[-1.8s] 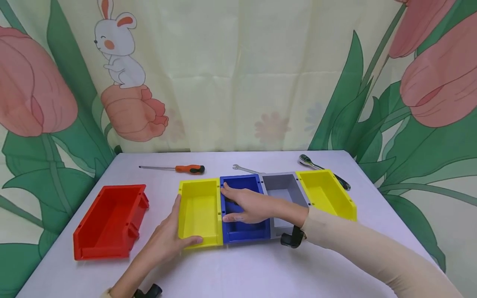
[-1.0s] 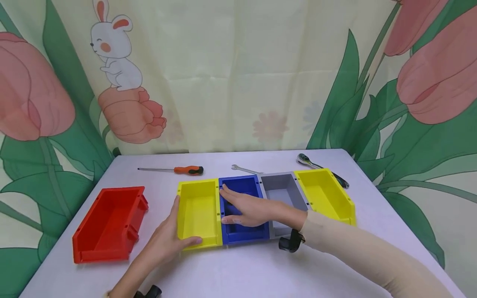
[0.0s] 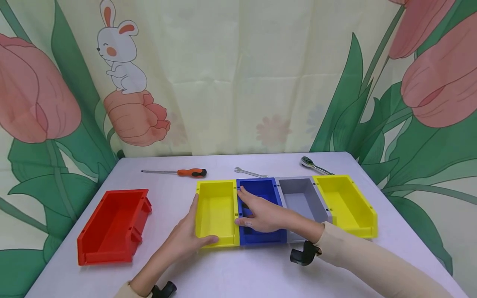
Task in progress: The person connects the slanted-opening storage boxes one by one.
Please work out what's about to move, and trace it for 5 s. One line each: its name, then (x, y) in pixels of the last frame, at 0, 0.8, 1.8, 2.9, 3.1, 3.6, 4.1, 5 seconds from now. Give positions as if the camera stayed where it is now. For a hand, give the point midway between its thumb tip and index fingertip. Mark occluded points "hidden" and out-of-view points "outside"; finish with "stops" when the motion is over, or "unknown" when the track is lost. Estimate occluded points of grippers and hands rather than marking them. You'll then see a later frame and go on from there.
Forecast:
red storage box: (115, 227) (115, 227) (116, 224) (117, 226) (120, 227) (149, 228) (175, 223) (184, 220)
yellow storage box: (218, 214) (234, 215) (233, 215) (233, 215) (234, 215) (238, 215) (241, 215) (243, 208)
blue storage box: (261, 212) (277, 213) (278, 213) (278, 213) (278, 213) (283, 213) (285, 213) (288, 207)
gray storage box: (304, 209) (321, 211) (321, 210) (321, 210) (322, 210) (326, 210) (328, 210) (331, 207)
yellow storage box: (345, 206) (362, 210) (362, 209) (362, 209) (363, 209) (366, 208) (368, 208) (371, 207)
left hand: (210, 217) (226, 218) (114, 207) (100, 221) (102, 224) (129, 224) (158, 220) (169, 216)
right hand: (237, 206) (254, 207) (255, 201) (255, 205) (256, 205) (260, 203) (261, 206) (265, 203)

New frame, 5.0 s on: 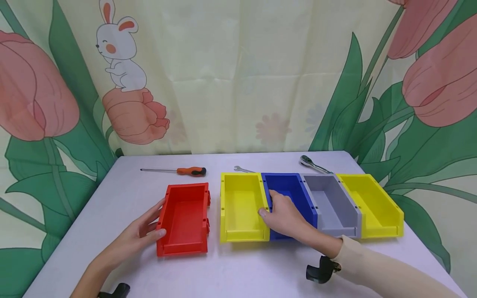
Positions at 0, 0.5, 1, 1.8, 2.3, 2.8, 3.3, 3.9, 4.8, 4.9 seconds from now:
red storage box: (184, 219) (192, 218) (197, 218) stops
gray storage box: (332, 205) (333, 205) (334, 203) (333, 205) (333, 206) (333, 205) (333, 205) (335, 196) (332, 203) (332, 203)
yellow storage box: (371, 205) (372, 205) (372, 204) (371, 204) (372, 205) (371, 205) (372, 205) (375, 194) (369, 203) (369, 203)
left hand: (169, 215) (178, 215) (181, 215) stops

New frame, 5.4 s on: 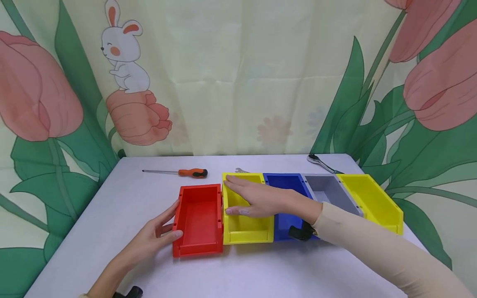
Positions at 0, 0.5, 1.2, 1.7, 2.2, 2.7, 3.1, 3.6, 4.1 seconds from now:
red storage box: (199, 219) (199, 219) (200, 218) (199, 219) (198, 219) (190, 221) (168, 224) (152, 225) (146, 222)
yellow storage box: (247, 208) (247, 208) (247, 210) (246, 214) (244, 217) (236, 218) (215, 222) (198, 223) (193, 221)
blue storage box: (292, 207) (292, 207) (292, 209) (290, 212) (288, 214) (279, 216) (263, 219) (247, 221) (239, 219)
gray storage box: (334, 205) (335, 206) (335, 206) (332, 208) (332, 210) (323, 213) (308, 217) (293, 218) (285, 217)
yellow storage box: (370, 204) (372, 204) (372, 205) (371, 206) (371, 207) (366, 210) (350, 211) (335, 216) (328, 215)
left hand: (184, 216) (184, 215) (185, 214) (184, 215) (184, 215) (175, 216) (153, 219) (136, 219) (129, 216)
right hand: (228, 197) (224, 200) (223, 201) (221, 206) (221, 210) (230, 211) (270, 200) (323, 195) (338, 194)

